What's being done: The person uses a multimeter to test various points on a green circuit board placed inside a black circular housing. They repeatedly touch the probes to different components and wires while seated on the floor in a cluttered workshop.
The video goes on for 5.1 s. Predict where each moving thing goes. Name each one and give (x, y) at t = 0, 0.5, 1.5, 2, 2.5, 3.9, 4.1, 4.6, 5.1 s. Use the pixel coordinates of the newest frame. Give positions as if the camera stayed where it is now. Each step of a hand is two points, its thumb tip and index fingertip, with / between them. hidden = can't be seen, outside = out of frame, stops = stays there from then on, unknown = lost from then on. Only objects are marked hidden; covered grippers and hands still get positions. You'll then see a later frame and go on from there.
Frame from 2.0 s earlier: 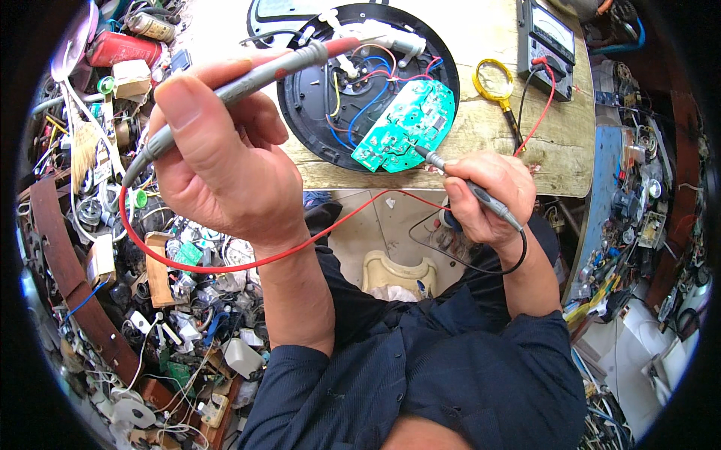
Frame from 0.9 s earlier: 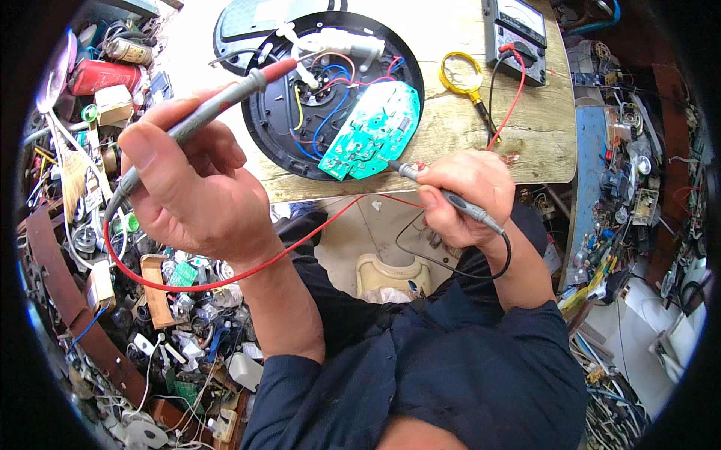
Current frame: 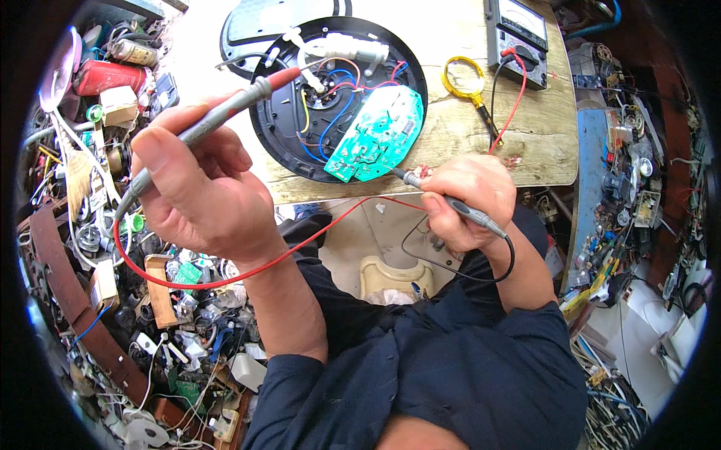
grey multimeter probe with red tip: (207, 124) (209, 121) (214, 120) (210, 121) (204, 127) (177, 148) (179, 145) (199, 132) (201, 132)
grey multimeter probe with black tip: (449, 200) (450, 200) (440, 207) (437, 207) (433, 209) (418, 209) stops
left hand: (126, 147)/(204, 93) (129, 141)/(208, 94) (130, 143)/(210, 94) (139, 137)/(212, 101) (132, 147)/(211, 97) (111, 177)/(184, 116) (108, 176)/(183, 112) (106, 170)/(189, 104) (110, 171)/(188, 106)
right hand: (426, 194)/(428, 185) (428, 193)/(430, 185) (416, 200)/(418, 190) (414, 203)/(415, 191) (411, 207)/(411, 193) (401, 210)/(401, 197) stops

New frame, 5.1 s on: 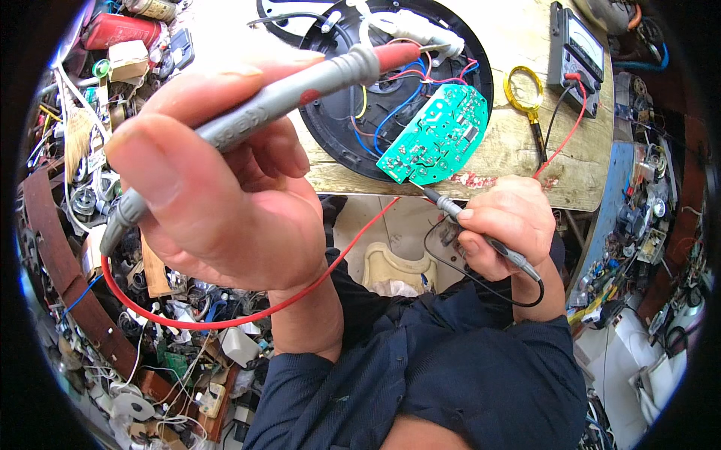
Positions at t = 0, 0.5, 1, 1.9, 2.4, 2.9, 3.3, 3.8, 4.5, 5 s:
grey multimeter probe with red tip: (255, 111) (247, 114) (243, 116) (245, 114) (246, 115) (246, 117) (246, 115) (246, 115) (187, 147) (317, 123)
grey multimeter probe with black tip: (482, 231) (480, 231) (483, 231) (486, 234) (485, 235) (482, 232) (482, 232) (481, 232) (505, 232) (538, 216)
right hand: (460, 229)/(466, 215) (459, 228)/(465, 217) (460, 228)/(466, 216) (462, 230)/(469, 218) (461, 231)/(469, 218) (459, 230)/(465, 216) (459, 229)/(464, 215) (458, 231)/(464, 215) (483, 228)/(489, 216) (525, 207)/(529, 199)

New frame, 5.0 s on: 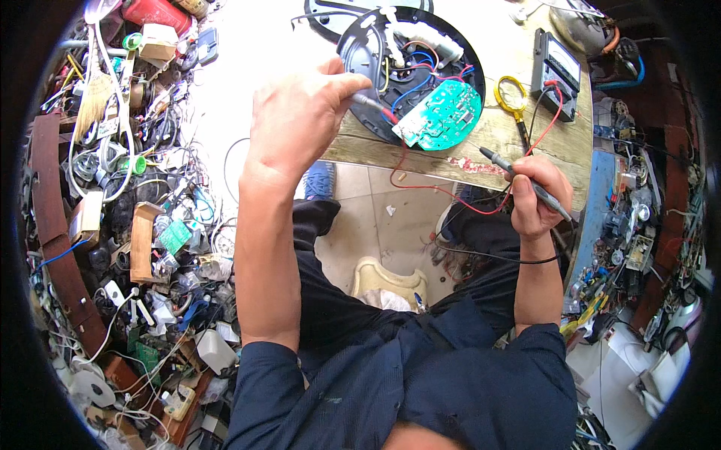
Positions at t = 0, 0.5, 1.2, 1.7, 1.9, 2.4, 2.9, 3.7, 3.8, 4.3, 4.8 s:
grey multimeter probe with red tip: (347, 92) (364, 111) (369, 107) (378, 87) (384, 82) (384, 78) (380, 62) (357, 49) stops
grey multimeter probe with black tip: (527, 182) (545, 178) (542, 180) (544, 186) (544, 187) (539, 193) (534, 203) (535, 222) stops
green circuit board: (440, 116) (439, 118) (445, 114) (461, 100) (465, 96) (463, 92) (473, 80) (461, 63) (460, 62) (457, 59) (459, 56)
left hand: (348, 94)/(364, 83) (363, 102)/(379, 95) (363, 94)/(384, 93) (373, 85)/(397, 78) (380, 80)/(400, 72) (391, 75)/(400, 64) (405, 61)/(396, 50) (387, 55)/(375, 52) stops
right hand: (515, 175)/(518, 168) (536, 171)/(536, 163) (535, 172)/(533, 164) (536, 180)/(536, 171) (535, 180)/(535, 172) (526, 186)/(527, 179) (522, 198)/(524, 186) (515, 218)/(527, 210) stops

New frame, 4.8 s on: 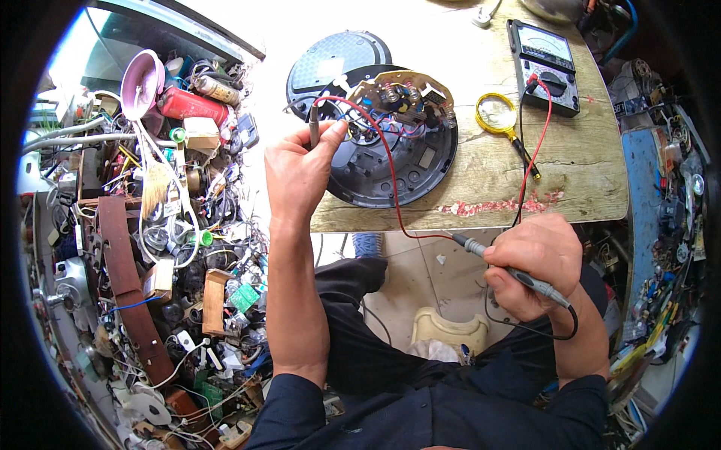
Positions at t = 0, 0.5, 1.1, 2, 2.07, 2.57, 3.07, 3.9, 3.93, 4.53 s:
grey multimeter probe with red tip: (314, 130) (314, 132) (317, 161) (324, 171) (324, 170) (325, 175) (328, 178) (324, 180) (320, 179) (238, 174)
grey multimeter probe with black tip: (513, 270) (513, 272) (511, 256) (498, 254) (498, 254) (493, 249) (487, 245) (484, 237) (483, 244) (432, 429)
green circuit board: (408, 100) (409, 104) (414, 143) (413, 159) stops
left hand: (341, 125)/(338, 125) (342, 128)/(339, 127) (342, 160)/(344, 147) (344, 170)/(346, 153) (343, 170)/(345, 152) (340, 175)/(346, 155) (338, 177)/(345, 161) (336, 179)/(341, 161) (335, 177)/(337, 160) (151, 214)/(237, 129)
right hand: (489, 266)/(494, 254) (491, 266)/(494, 255) (490, 261)/(491, 245) (477, 260)/(476, 243) (477, 259)/(476, 243) (473, 256)/(475, 238) (467, 251)/(468, 234) (472, 242)/(469, 220) (471, 249)/(467, 224) (421, 443)/outside

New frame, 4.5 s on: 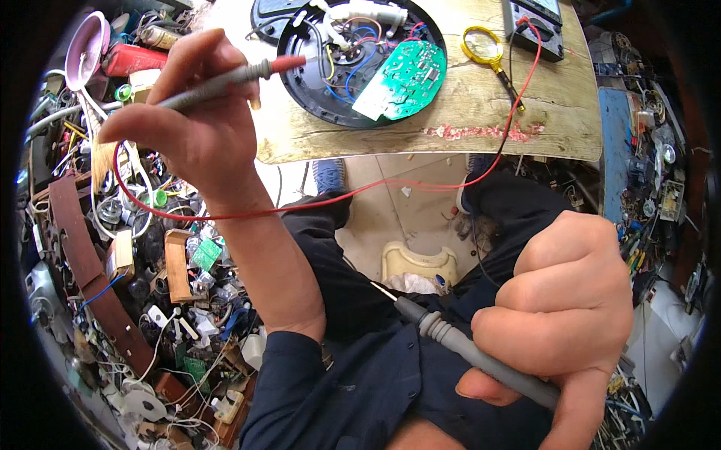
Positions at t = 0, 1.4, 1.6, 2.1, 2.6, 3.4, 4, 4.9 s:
grey multimeter probe with red tip: (211, 88) (263, 48) (267, 47) (267, 49) (261, 51) (261, 57) stops
grey multimeter probe with black tip: (484, 358) (459, 134) stops
left hand: (100, 163)/(215, 32) (224, 15)/(310, 40) (234, 13)/(312, 39) (234, 15)/(313, 41) (232, 14)/(307, 41) (242, 23)/(306, 44) (246, 20)/(307, 45) (249, 22)/(308, 47)
right hand: (469, 377)/(468, 416) (439, 136)/(441, 116) (442, 135)/(444, 117) unknown

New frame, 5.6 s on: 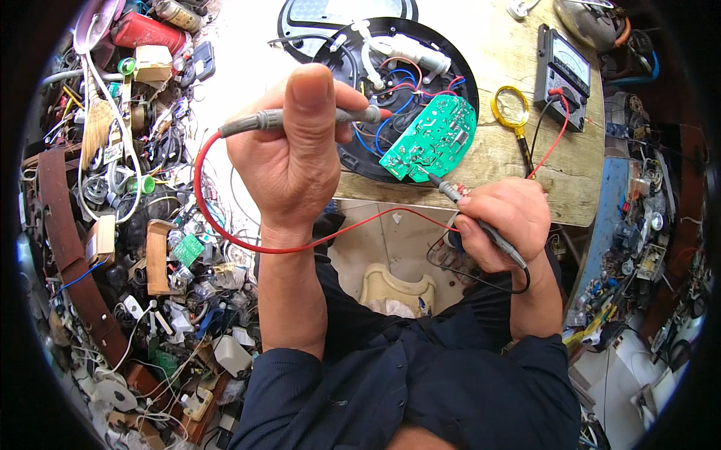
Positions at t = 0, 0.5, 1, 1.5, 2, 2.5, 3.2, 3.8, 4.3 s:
grey multimeter probe with black tip: (479, 218) (477, 221) (474, 222) (475, 224) (477, 223) (489, 218) (488, 190) (482, 209) (480, 210)
left hand: (313, 74)/(360, 105) (303, 80)/(362, 107) (313, 85)/(366, 107) (323, 81)/(368, 105) (325, 80)/(360, 105) (294, 82)/(343, 115) (281, 87)/(348, 120) (283, 90)/(343, 121) (290, 88)/(349, 121)
right hand: (459, 214)/(468, 205) (457, 216)/(464, 206) (453, 220)/(461, 207) (455, 218)/(464, 208) (458, 224)/(467, 208) (469, 219)/(479, 204) (472, 196)/(477, 175) (461, 204)/(466, 189) (459, 201)/(462, 189)

